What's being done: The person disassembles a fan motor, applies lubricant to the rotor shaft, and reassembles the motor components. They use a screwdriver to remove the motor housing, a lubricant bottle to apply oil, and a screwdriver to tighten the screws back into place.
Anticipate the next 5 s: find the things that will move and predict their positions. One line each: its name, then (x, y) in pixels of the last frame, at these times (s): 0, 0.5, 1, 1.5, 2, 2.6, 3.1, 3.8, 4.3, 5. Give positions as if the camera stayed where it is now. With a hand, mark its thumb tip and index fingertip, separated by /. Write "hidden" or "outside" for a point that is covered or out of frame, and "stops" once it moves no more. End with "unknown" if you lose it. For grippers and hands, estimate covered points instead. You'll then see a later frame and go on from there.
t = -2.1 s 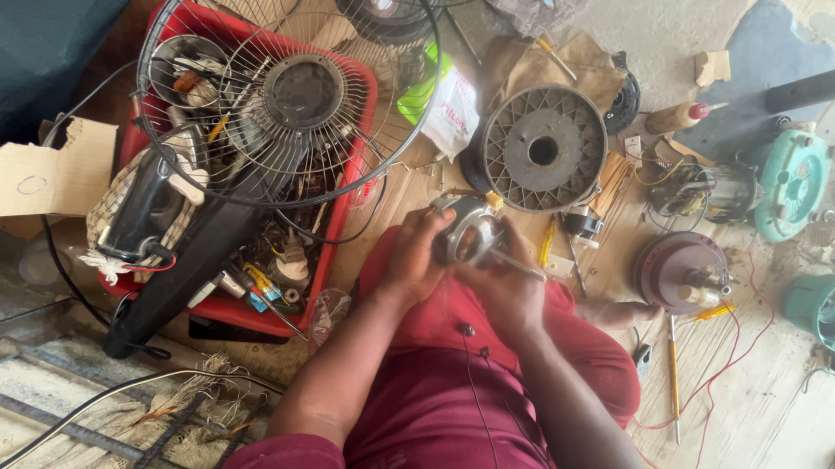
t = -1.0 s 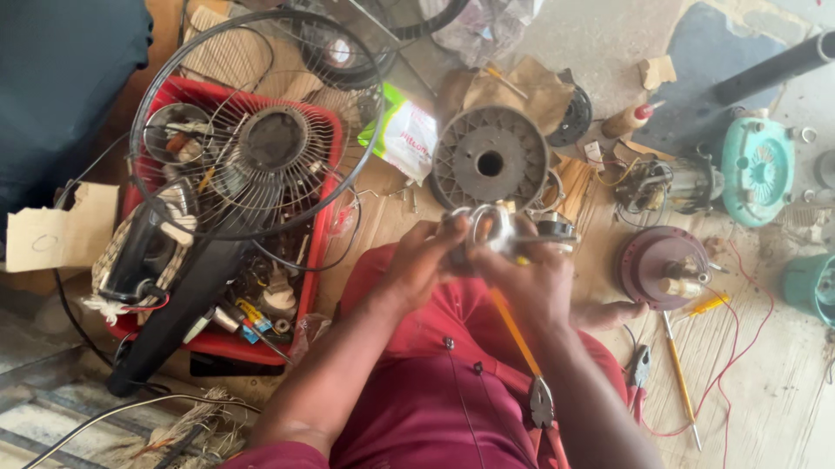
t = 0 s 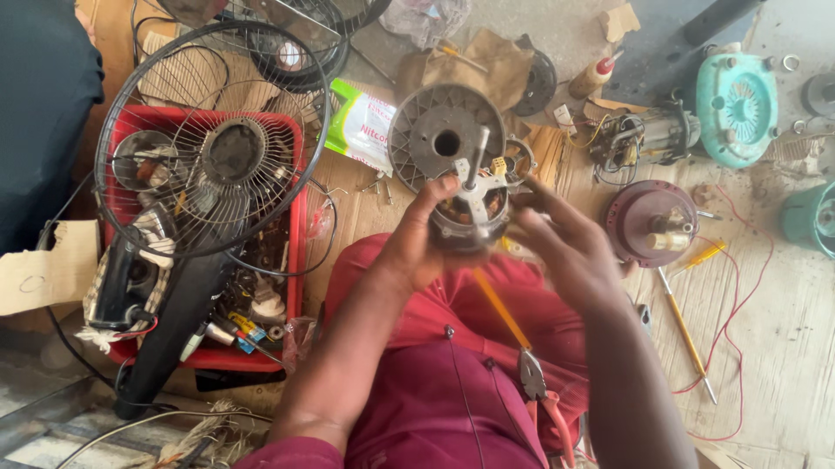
fan motor with steel shaft and copper windings: (468, 211) (456, 208) (472, 214) (478, 232) (483, 239) (488, 261) (472, 231) (462, 145) (457, 149) (453, 152)
silver motor end cover: (471, 197) (454, 196) (472, 200) (480, 219) (485, 226) (501, 259) (487, 232) (482, 161) (479, 158) (466, 167)
large red-handled pliers: (541, 397) (544, 401) (594, 421) (601, 258) (608, 227) (624, 216) (588, 310) (541, 380) stops
left hand: (448, 175)/(480, 189) (425, 170)/(475, 182) (447, 180)/(476, 201) (457, 196)/(489, 216) (462, 202)/(492, 225) (487, 241)/(496, 256) (477, 229)/(486, 215) (487, 181)/(443, 117) (485, 179)/(435, 114) (470, 176)/(421, 113)
right hand: (531, 220)/(531, 186) (572, 447)/(554, 424) (620, 437)/(602, 403) (613, 327)/(640, 239) (587, 279)/(606, 181) (599, 304)/(600, 225) (599, 359)/(589, 306) (537, 201)/(541, 192) (536, 196)/(530, 205) (520, 213)/(510, 240)

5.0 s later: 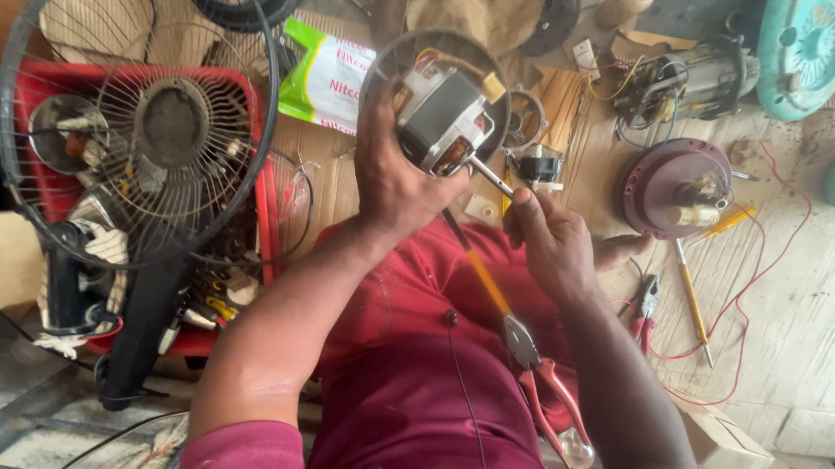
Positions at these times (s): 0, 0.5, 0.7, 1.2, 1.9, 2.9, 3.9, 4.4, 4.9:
fan motor with steel shaft and copper windings: (442, 120) (445, 119) (447, 117) (445, 118) (433, 91) (435, 104) (419, 91) stops
silver motor end cover: (458, 146) (461, 144) (463, 143) (459, 145) (443, 118) (422, 104) (435, 112) stops
left hand: (463, 153)/(396, 73) (458, 160)/(402, 70) (456, 161)/(402, 72) (461, 156)/(397, 71) (456, 122)/(362, 51) (453, 115)/(345, 43) (449, 119)/(357, 54) (443, 118)/(357, 55) (442, 121)/(358, 57)
right hand: (525, 196)/(510, 224) (516, 198)/(498, 232) (519, 207)/(501, 238) (497, 183)/(482, 202) (527, 158)/(499, 202) (494, 181)/(496, 185) (493, 167)/(496, 167) (518, 179)/(506, 189) (512, 178)/(505, 190)

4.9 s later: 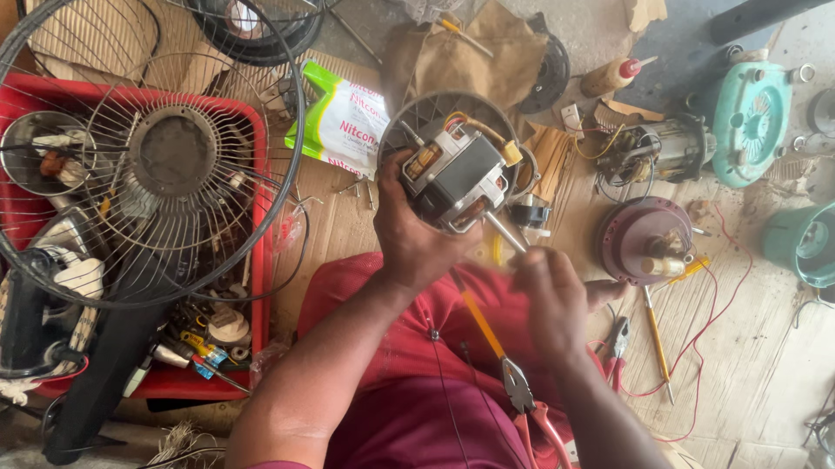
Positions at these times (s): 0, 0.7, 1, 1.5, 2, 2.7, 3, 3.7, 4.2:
fan motor with steel shaft and copper windings: (454, 177) (452, 180) (458, 179) (457, 172) (458, 171) (444, 129) (459, 140) (471, 119) (455, 123)
silver motor end cover: (476, 203) (476, 206) (478, 207) (476, 201) (476, 200) (456, 167) (469, 136) (485, 110) (462, 120)
left hand: (479, 207)/(414, 151) (484, 212)/(410, 148) (476, 214)/(420, 142) (474, 214)/(418, 140) (472, 209)/(418, 135) (469, 126)/(441, 66) (432, 87)/(422, 76) (454, 67)/(465, 86) (442, 96)/(425, 128)
right hand: (531, 253)/(521, 260) (541, 234)/(511, 261) (517, 228)/(501, 250) (525, 225)/(502, 229) (506, 233)/(498, 229) (486, 194)/(481, 165) (503, 197)/(550, 112) (444, 159)/(491, 91) (425, 165)/(496, 95)

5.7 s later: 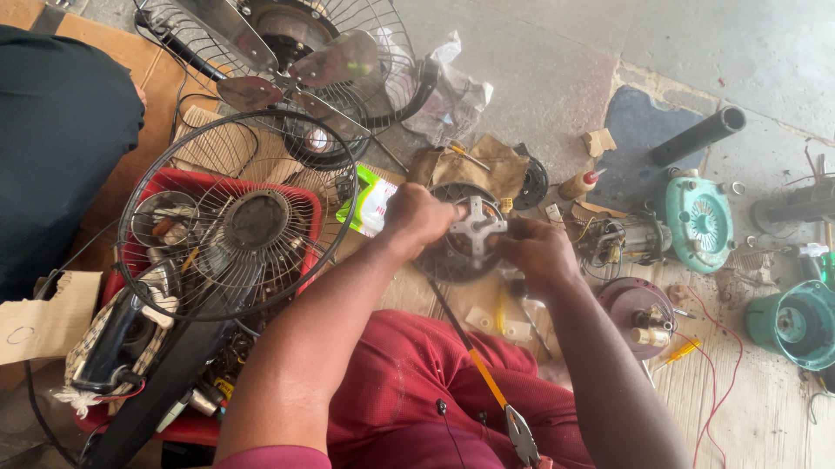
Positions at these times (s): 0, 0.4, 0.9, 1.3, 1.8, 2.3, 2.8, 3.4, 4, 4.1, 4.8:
fan motor with steel shaft and copper windings: (472, 229) (476, 226) (477, 228) (498, 230) stops
silver motor end cover: (478, 227) (481, 223) (487, 223) (557, 207) (649, 310) (616, 322) (505, 324) (381, 337) (439, 273) (454, 292) (507, 338)
oil bottle with red nozzle cap: (578, 185) (578, 185) (578, 185) (578, 185) (578, 185) (578, 185) (578, 185) (580, 216) (629, 227) (634, 245) (600, 298)
left hand: (465, 212)/(442, 217) (464, 207)/(447, 210) (476, 203)/(456, 193) (549, 208)/(537, 193) (646, 319)/(641, 310) (563, 273)/(573, 282) (489, 280)/(523, 303) (343, 306)/(396, 322) (384, 252)/(448, 253) (400, 268)/(466, 267) (456, 307)/(524, 313)
right hand: (493, 243)/(498, 229) (496, 242)/(505, 226) (509, 245)/(514, 236) (568, 227)/(582, 173) (640, 315)/(624, 286) (646, 321)/(612, 296) (591, 291)/(572, 295) (597, 199)/(576, 197) (655, 239)/(637, 248) (661, 264)/(648, 270) (635, 304)/(607, 294)

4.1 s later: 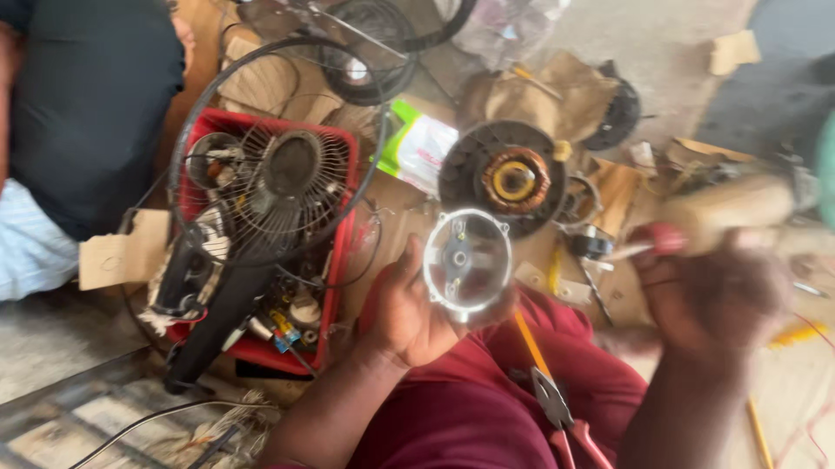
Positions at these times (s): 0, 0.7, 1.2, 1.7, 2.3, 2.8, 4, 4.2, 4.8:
silver motor end cover: (466, 261) (519, 317) (424, 304) (424, 279) (433, 260) (414, 259) (435, 271) (456, 275) (462, 275)
oil bottle with red nozzle cap: (718, 215) (652, 274) (640, 295) (657, 271) stops
small yellow screwdriver: (555, 270) (555, 270) (555, 270) (555, 270) (555, 270) (555, 270) (588, 291) (574, 304) (488, 308)
left hand: (405, 233)/(486, 233) (461, 279)/(544, 291) (387, 272)/(442, 282) (383, 249)/(431, 252) (397, 232)/(445, 234) (380, 232)/(423, 231) (415, 238)/(454, 243) (427, 242)/(466, 252) (442, 243)/(469, 253)
right hand: (753, 244)/(732, 249) (697, 293)/(663, 276) (656, 290)/(630, 284) (666, 379)/(654, 385) outside (626, 396)/(633, 393) (597, 314)/(591, 306) (589, 329)/(585, 313) (494, 325)/(494, 304)

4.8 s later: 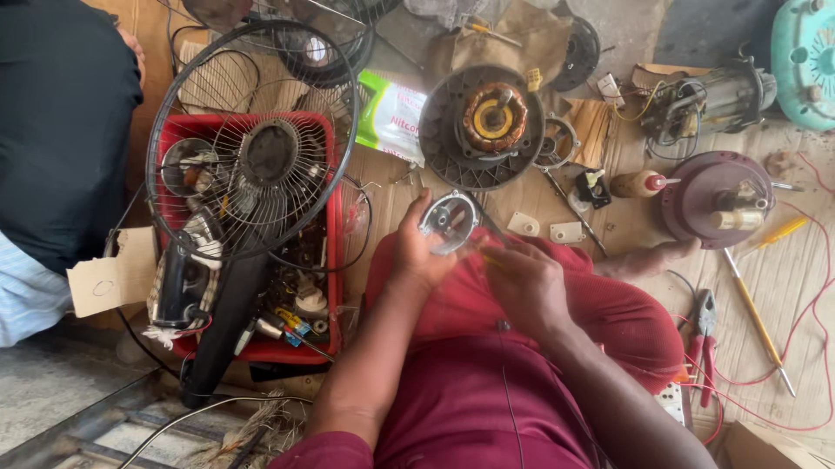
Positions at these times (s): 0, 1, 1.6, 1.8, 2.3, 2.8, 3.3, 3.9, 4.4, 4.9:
silver motor end cover: (447, 223) (454, 226) (456, 220) (458, 227) (458, 223) (455, 220) (460, 224) (467, 228) (479, 221) (449, 218)
small yellow screwdriver: (480, 250) (471, 249) (470, 243) (472, 250) (476, 243) (486, 235) (482, 229) hidden hidden hidden
left hand: (422, 193)/(451, 199) (439, 200)/(457, 200) (441, 198)/(459, 200) (446, 196)/(461, 201) (443, 192)/(461, 199) (438, 186)/(461, 195) (449, 187)/(465, 196) (466, 194)/(477, 204) (482, 187)/(490, 198) (429, 182)/(465, 193)
right hand: (489, 266)/(486, 245) (475, 267)/(471, 248) (478, 263)/(471, 245) (479, 263)/(469, 249) (486, 262)/(484, 244) (499, 264)/(486, 254) (490, 265)/(481, 252) (487, 250)/(481, 235) (499, 231)/(497, 218) (529, 247)/(518, 234)

